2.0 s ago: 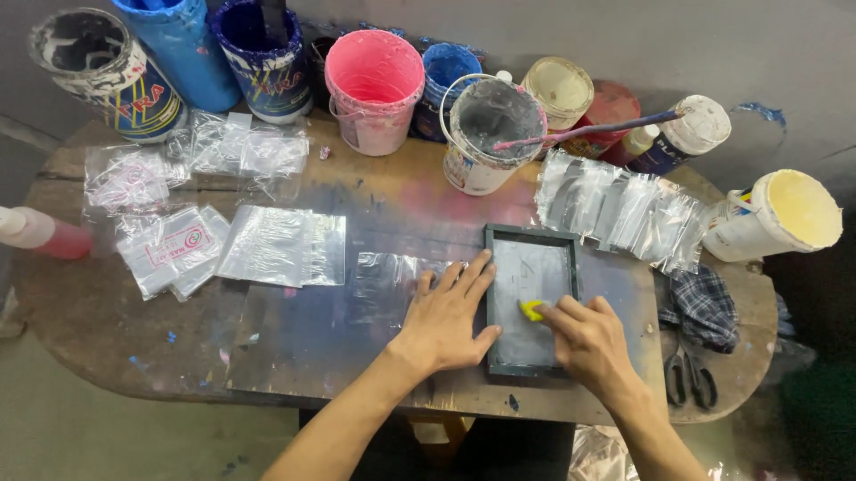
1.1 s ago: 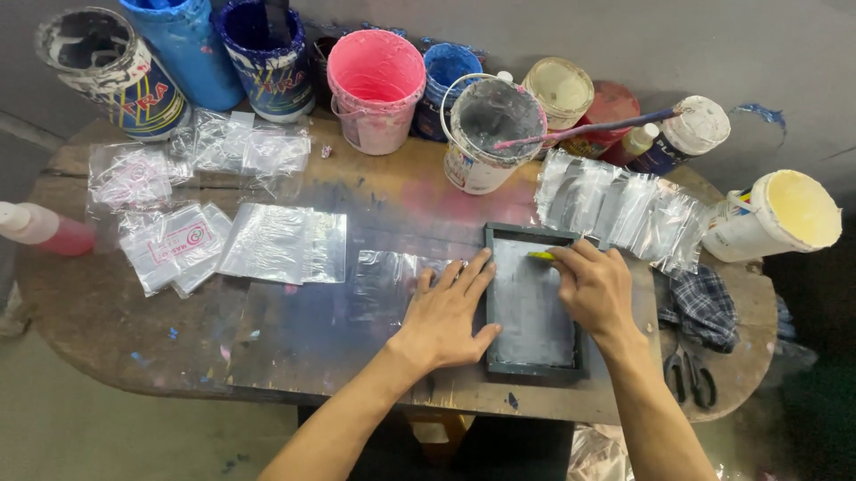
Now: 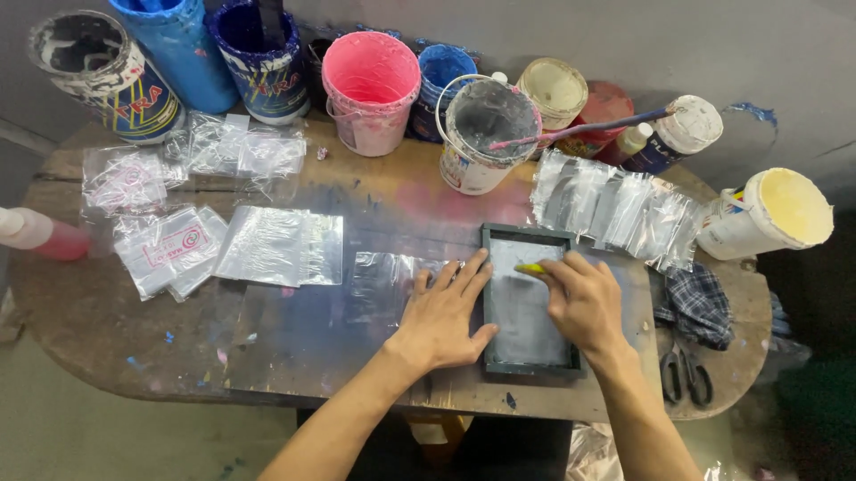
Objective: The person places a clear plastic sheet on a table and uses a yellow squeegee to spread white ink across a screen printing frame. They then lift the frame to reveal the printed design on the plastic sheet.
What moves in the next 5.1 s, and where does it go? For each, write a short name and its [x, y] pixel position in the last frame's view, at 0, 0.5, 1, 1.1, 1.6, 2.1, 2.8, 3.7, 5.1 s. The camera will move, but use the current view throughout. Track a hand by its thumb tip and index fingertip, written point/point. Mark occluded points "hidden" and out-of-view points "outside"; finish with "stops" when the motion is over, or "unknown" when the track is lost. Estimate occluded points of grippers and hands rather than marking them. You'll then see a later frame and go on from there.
yellow squeegee: [531, 269] [514, 331] [578, 311] stops
dark screen printing frame: [530, 302] [530, 302] [530, 302] [530, 302] [530, 302] [532, 302] [538, 302] [539, 301] [619, 289]
left hand: [497, 327]/[491, 265] [496, 327]/[490, 268] [495, 329]/[489, 268] [495, 328]/[489, 266] [495, 328]/[489, 267] [467, 311]/[486, 264] [465, 312]/[479, 257] [465, 311]/[475, 271] [472, 311]/[479, 270]
right hand: [551, 273]/[540, 266] [541, 334]/[518, 330] [587, 315]/[592, 308] [589, 312]/[592, 309] [576, 330]/[590, 320] [574, 342]/[582, 333] [577, 344]/[582, 335] [578, 345]/[583, 333] [657, 346]/[672, 336]

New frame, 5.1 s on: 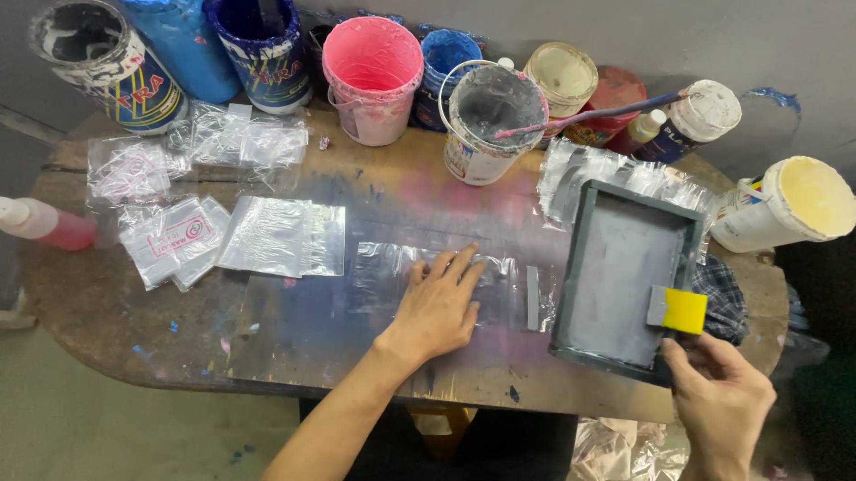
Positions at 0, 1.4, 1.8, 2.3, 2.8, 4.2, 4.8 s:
dark screen printing frame: [626, 281] [468, 289] [465, 283] [464, 288] [463, 285] [472, 292] [565, 309]
left hand: [475, 303]/[483, 261] [419, 277]/[407, 256] [416, 274]/[405, 254] [417, 274]/[406, 254] [415, 273]/[405, 253] [422, 277]/[411, 255] [518, 291]/[511, 268]
right hand: [666, 339]/[682, 329] [577, 307]/[578, 292] [564, 305]/[567, 277] [559, 301]/[563, 275] [555, 276]/[561, 262] [558, 277]/[572, 253] [618, 362]/[620, 336]

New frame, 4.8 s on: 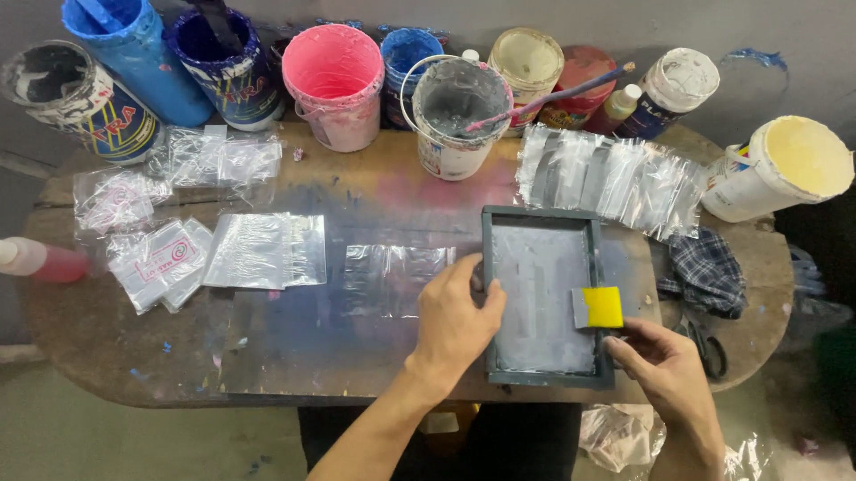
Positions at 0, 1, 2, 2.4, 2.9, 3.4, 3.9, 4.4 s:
dark screen printing frame: [546, 297] [606, 303] [598, 300] stops
clear plastic sheet with printed stripe: [435, 278] [435, 278] [425, 282] [413, 274] [409, 273] [414, 269] [406, 273] [424, 278]
left hand: [494, 284]/[487, 261] [455, 288]/[440, 257] [472, 303]/[470, 308] [451, 282]/[451, 279] [444, 282]/[444, 282] [420, 268]/[425, 269] [410, 262]/[413, 263] [456, 282]/[461, 282]
right hand: [607, 346]/[610, 319] [655, 339]/[663, 337] [590, 312]/[595, 295] [493, 308]/[503, 301] [489, 293]/[490, 298] [517, 299]/[518, 307] [510, 301]/[538, 280] [461, 309]/[452, 275]

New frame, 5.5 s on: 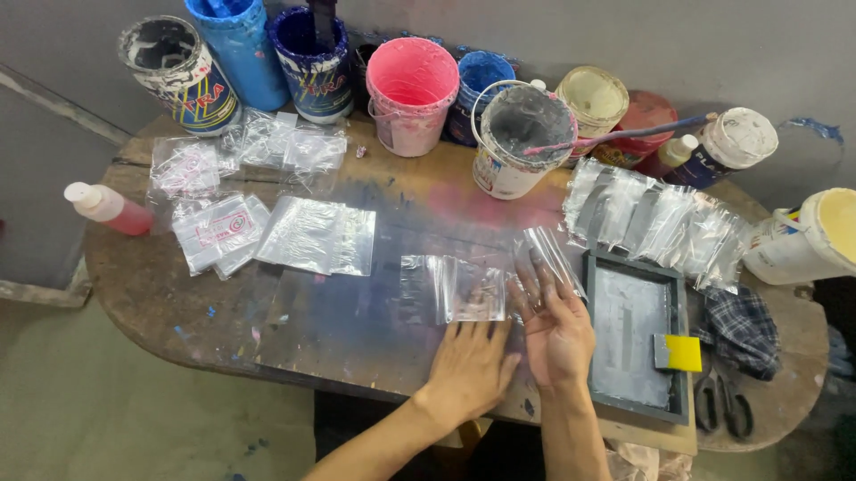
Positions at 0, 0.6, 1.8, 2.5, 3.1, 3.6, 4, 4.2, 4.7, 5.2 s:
clear plastic sheet with printed stripe: [498, 283] [494, 273] [504, 278] [486, 277] [490, 278] [493, 287] [491, 301] stops
clear plastic sheet: [461, 291] [461, 291] [461, 291] [409, 284] [328, 247] [339, 243] stops
left hand: [521, 356]/[510, 299] [459, 309]/[409, 247] [367, 278]/[315, 244] [362, 279]/[359, 281] [362, 231]/[319, 209] [434, 311]/[443, 279] [417, 301]/[419, 273] [415, 305]/[429, 269] [530, 327]/[535, 297] [538, 329]/[547, 297]
right hand: [549, 286]/[541, 261] [587, 292]/[590, 262] [579, 298]/[585, 260] [550, 291]/[548, 268] [547, 296]/[548, 270] [547, 310]/[548, 283] [548, 351]/[541, 342] [547, 395]/[536, 377] [674, 391]/[701, 384] [701, 404]/[714, 397]

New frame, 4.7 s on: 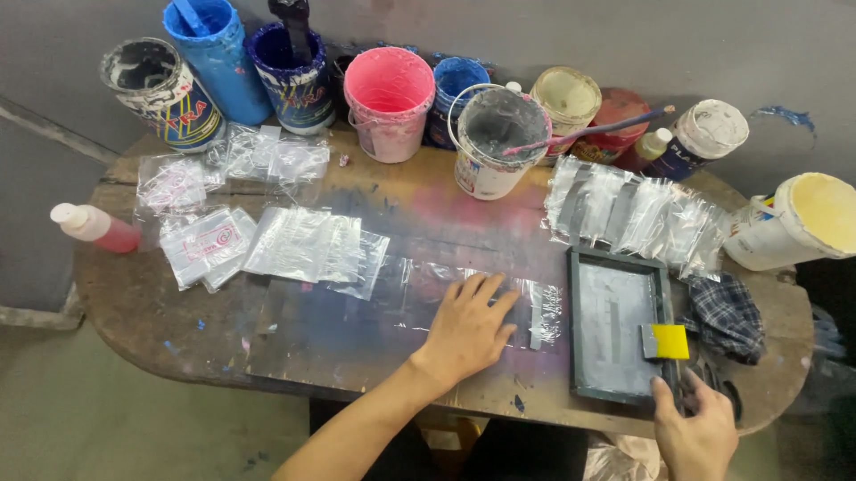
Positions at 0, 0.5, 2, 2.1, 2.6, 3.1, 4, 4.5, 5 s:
dark screen printing frame: [622, 327] [634, 332] [499, 300] [498, 300] [492, 300] [498, 304] stops
left hand: [512, 326]/[515, 295] [520, 327]/[528, 295] [457, 288]/[447, 267] [456, 286]/[447, 267] [454, 288]/[443, 267] [460, 290]/[448, 271] [458, 292]/[446, 274] [458, 293]/[446, 271] [452, 281]/[444, 269]
right hand: [658, 382]/[686, 374] [683, 393]/[695, 386] [574, 332]/[568, 300] stops

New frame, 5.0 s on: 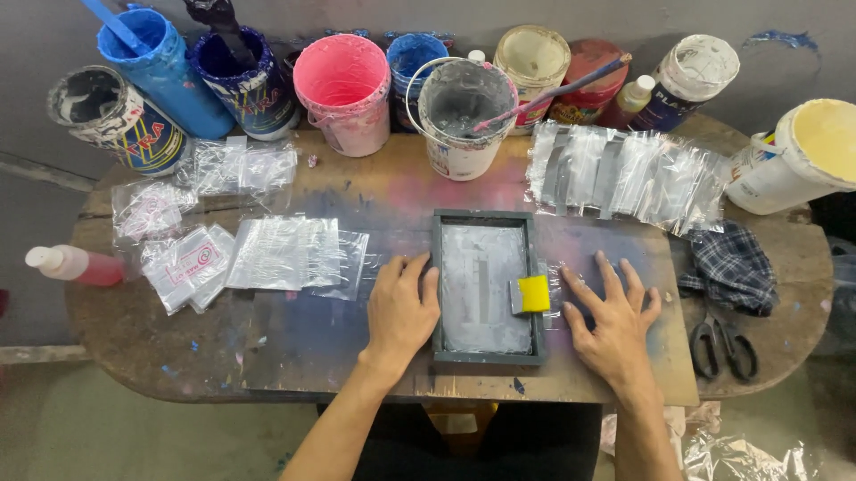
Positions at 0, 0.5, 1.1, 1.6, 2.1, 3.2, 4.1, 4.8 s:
yellow squeegee: [531, 295] [531, 295] [531, 295] [531, 295] [503, 267] [477, 273] [485, 327] [487, 272]
right hand: [566, 308]/[562, 273] [566, 308]/[561, 273] [567, 308]/[562, 273] [554, 298]/[558, 297] [513, 265]/[523, 270] [490, 278]/[484, 277] [493, 344]/[487, 331] [499, 281]/[495, 278]

